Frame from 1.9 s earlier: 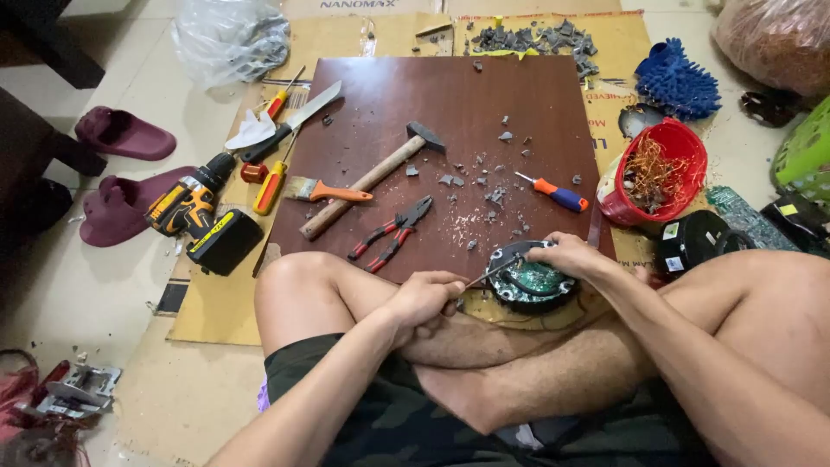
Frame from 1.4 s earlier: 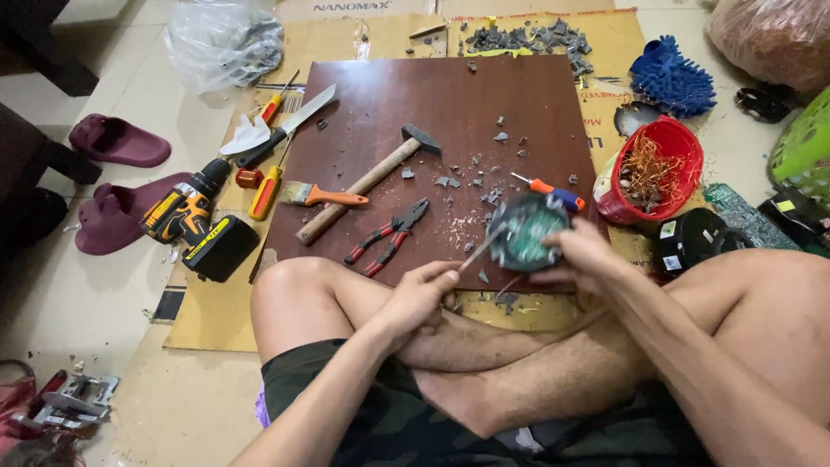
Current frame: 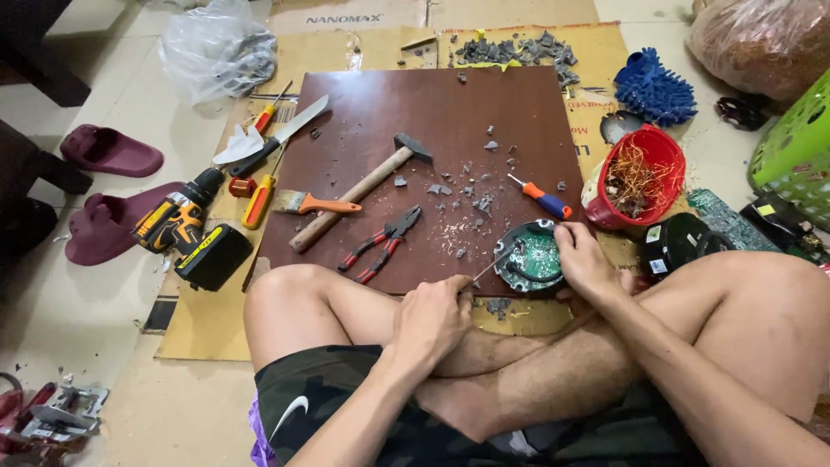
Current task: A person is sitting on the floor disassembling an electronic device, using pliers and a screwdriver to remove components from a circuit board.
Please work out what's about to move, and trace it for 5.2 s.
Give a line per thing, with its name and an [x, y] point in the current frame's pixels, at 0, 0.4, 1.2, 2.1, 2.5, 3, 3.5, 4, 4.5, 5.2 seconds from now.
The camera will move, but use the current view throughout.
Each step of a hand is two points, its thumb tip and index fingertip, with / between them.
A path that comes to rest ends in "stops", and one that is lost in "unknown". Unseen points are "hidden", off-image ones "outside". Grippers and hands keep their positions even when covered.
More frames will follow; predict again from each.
long screwdriver with blue handle: [476, 278] [476, 280] [481, 283] [459, 292] [461, 295] [460, 297] [437, 310] [454, 280] [456, 283] [443, 281]
left hand: [463, 299]/[474, 286] [469, 288]/[475, 283] [486, 308]/[489, 287] [474, 301]/[482, 284] [478, 302]/[481, 291] [477, 307]/[482, 294] [461, 320]/[466, 305] [470, 304]/[476, 293] [471, 305]/[472, 297] [458, 300]/[463, 287]
right hand: [560, 227]/[562, 227] [555, 228]/[547, 234] [550, 231]/[544, 228] [530, 252]/[523, 235] [524, 252]/[525, 241] [522, 256]/[519, 246] [518, 250]/[520, 231] [527, 246]/[531, 242] [529, 249]/[532, 241] [519, 257]/[512, 247]

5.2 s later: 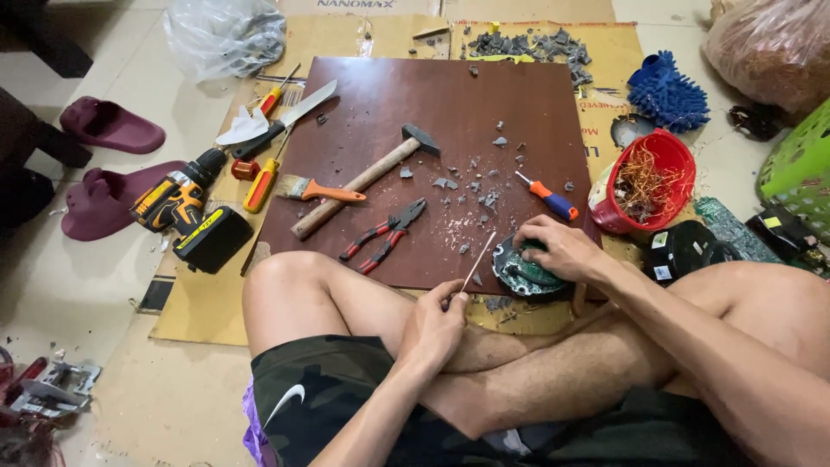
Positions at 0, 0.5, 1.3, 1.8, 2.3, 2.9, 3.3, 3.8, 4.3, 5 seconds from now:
round black housing with green circuit board: [532, 266] [539, 263] [527, 258] [520, 268] [521, 273] [519, 273] [524, 274] [529, 280] [527, 284] [519, 268]
long screwdriver with blue handle: [467, 282] [442, 245] [519, 209] stops
pliers with red and black handles: [388, 232] [388, 232] [389, 209] [456, 243] [470, 223] [464, 243] [472, 275] [471, 294] [482, 310] [487, 322]
left hand: [460, 297]/[465, 285] [443, 267]/[444, 257] [392, 220]/[371, 220] [433, 250]/[445, 225] [453, 235]/[467, 204] [457, 246]/[454, 231] [469, 280]/[456, 288] [479, 317]/[466, 312] [498, 316]/[486, 317] [509, 321]/[496, 336]
right hand: [522, 257]/[515, 246] [532, 251]/[535, 230] [545, 231]/[542, 219] [518, 253]/[518, 239] [543, 254]/[526, 234] [540, 250]/[538, 225] [537, 234]/[526, 232] [528, 237]/[517, 234] [521, 241]/[513, 239] [546, 233]/[537, 232]

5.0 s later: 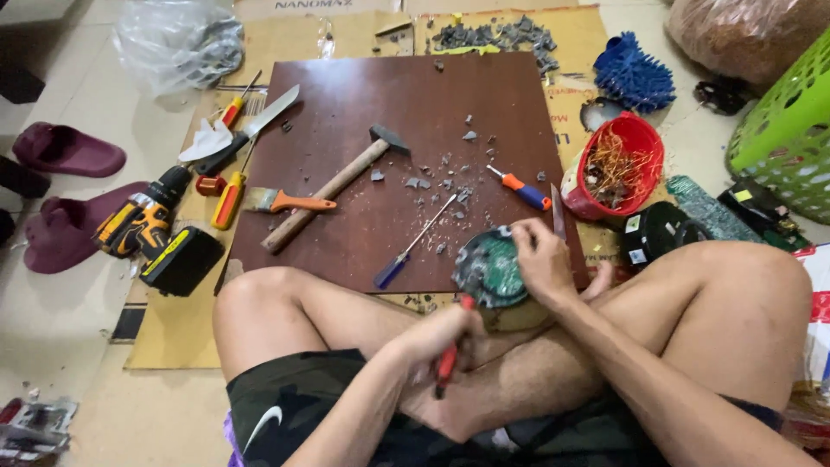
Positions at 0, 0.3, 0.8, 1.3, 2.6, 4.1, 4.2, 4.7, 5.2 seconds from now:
round black housing with green circuit board: [494, 267] [498, 258] [497, 255] [495, 257] [493, 258] [501, 257] [499, 256] [498, 256] [491, 248]
pliers with red and black handles: [456, 331] [443, 316] [435, 279] [438, 274] [436, 249] [475, 308] [474, 304] [468, 294] [481, 313]
left hand: [483, 325]/[472, 341] [451, 331]/[432, 314] [441, 281]/[427, 278] [436, 268]/[430, 272] [434, 240]/[427, 243] [493, 311]/[466, 318] [481, 317]/[462, 313] [470, 311]/[451, 303] [507, 299]/[502, 318]
right hand: [517, 231]/[509, 230] [517, 231]/[517, 211] [506, 249]/[483, 239] [500, 247]/[491, 242] [507, 240]/[498, 220] [522, 211]/[514, 223] [521, 208]/[515, 223] [509, 212]/[518, 229] [519, 211]/[523, 234]

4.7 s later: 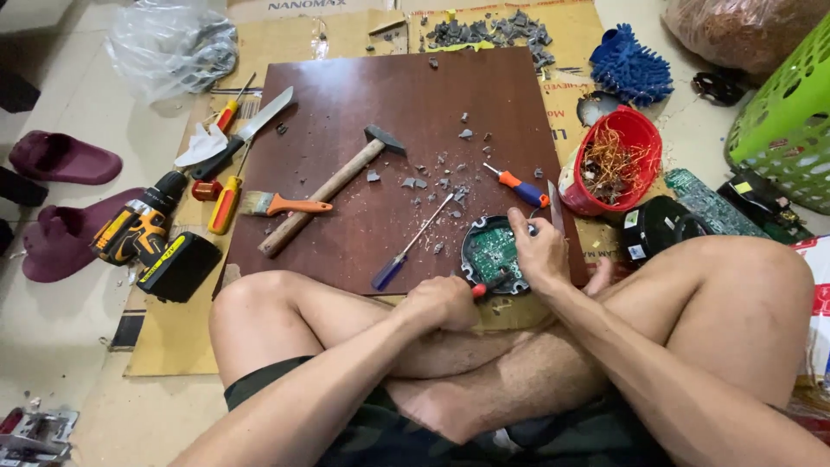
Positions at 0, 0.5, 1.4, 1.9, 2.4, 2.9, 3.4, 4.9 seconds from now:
round black housing with green circuit board: [497, 256] [490, 248] [480, 259] [477, 259] [476, 257] [477, 256] [482, 251] [486, 261]
pliers with red and black handles: [467, 294] [480, 314] [396, 272] [414, 273] [416, 285] [437, 288] [455, 309] [441, 303]
left hand: [469, 312]/[451, 304] [506, 300]/[501, 319] [389, 260]/[391, 265] [415, 271]/[404, 269] [417, 288]/[414, 275] [435, 305]/[423, 313] [477, 312]/[474, 323] [456, 315]/[449, 320]
right hand: [507, 211]/[517, 228] [518, 211]/[523, 233] [505, 251]/[489, 206] [479, 269]/[484, 209] [478, 266]/[483, 210] [486, 210]/[482, 217] [492, 209]/[490, 211] [486, 214]/[490, 220]

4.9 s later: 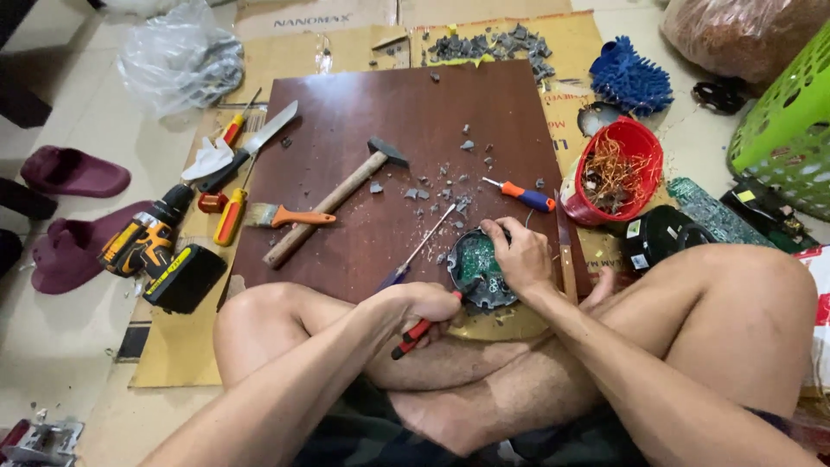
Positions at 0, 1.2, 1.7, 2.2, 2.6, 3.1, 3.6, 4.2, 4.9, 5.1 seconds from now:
pliers with red and black handles: [441, 311] [431, 309] [420, 301] [422, 299] [421, 295] [420, 286] [420, 287] [433, 298] [422, 282] [419, 278]
left hand: [456, 323]/[450, 328] [439, 308]/[434, 283] [423, 297]/[417, 285] [420, 298]/[416, 284] [420, 298]/[419, 303] [415, 285]/[416, 292] [421, 280]/[414, 276] [437, 316]/[433, 317] [422, 285]/[427, 271] [419, 276]/[430, 269]
right hand: [484, 222]/[489, 228] [499, 221]/[505, 235] [492, 232]/[508, 229] [482, 278]/[502, 219] [485, 277]/[496, 221] [482, 268]/[503, 223] [479, 269]/[504, 228] [483, 268]/[494, 223] [495, 228]/[495, 236] [489, 227]/[492, 237]

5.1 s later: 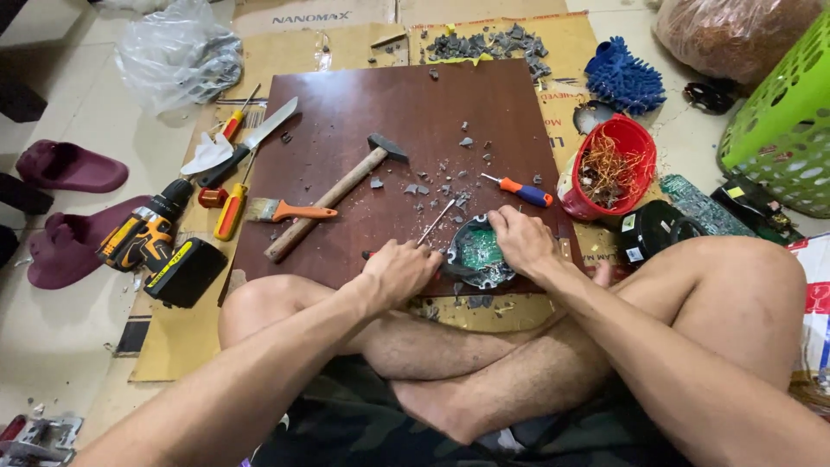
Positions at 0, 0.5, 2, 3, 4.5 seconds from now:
round black housing with green circuit board: [481, 252] [476, 256] [478, 247] [480, 245] [515, 243]
pliers with red and black handles: [419, 266] [415, 273] [442, 291] [441, 287] [498, 309]
left hand: [419, 264]/[429, 258] [412, 275]/[419, 271] [463, 293]/[455, 307] [439, 292]/[425, 290] [505, 304]/[512, 297]
right hand: [488, 215]/[490, 226] [474, 272]/[481, 213] [488, 262]/[498, 209] [498, 263]/[504, 223] [545, 207]/[542, 236]

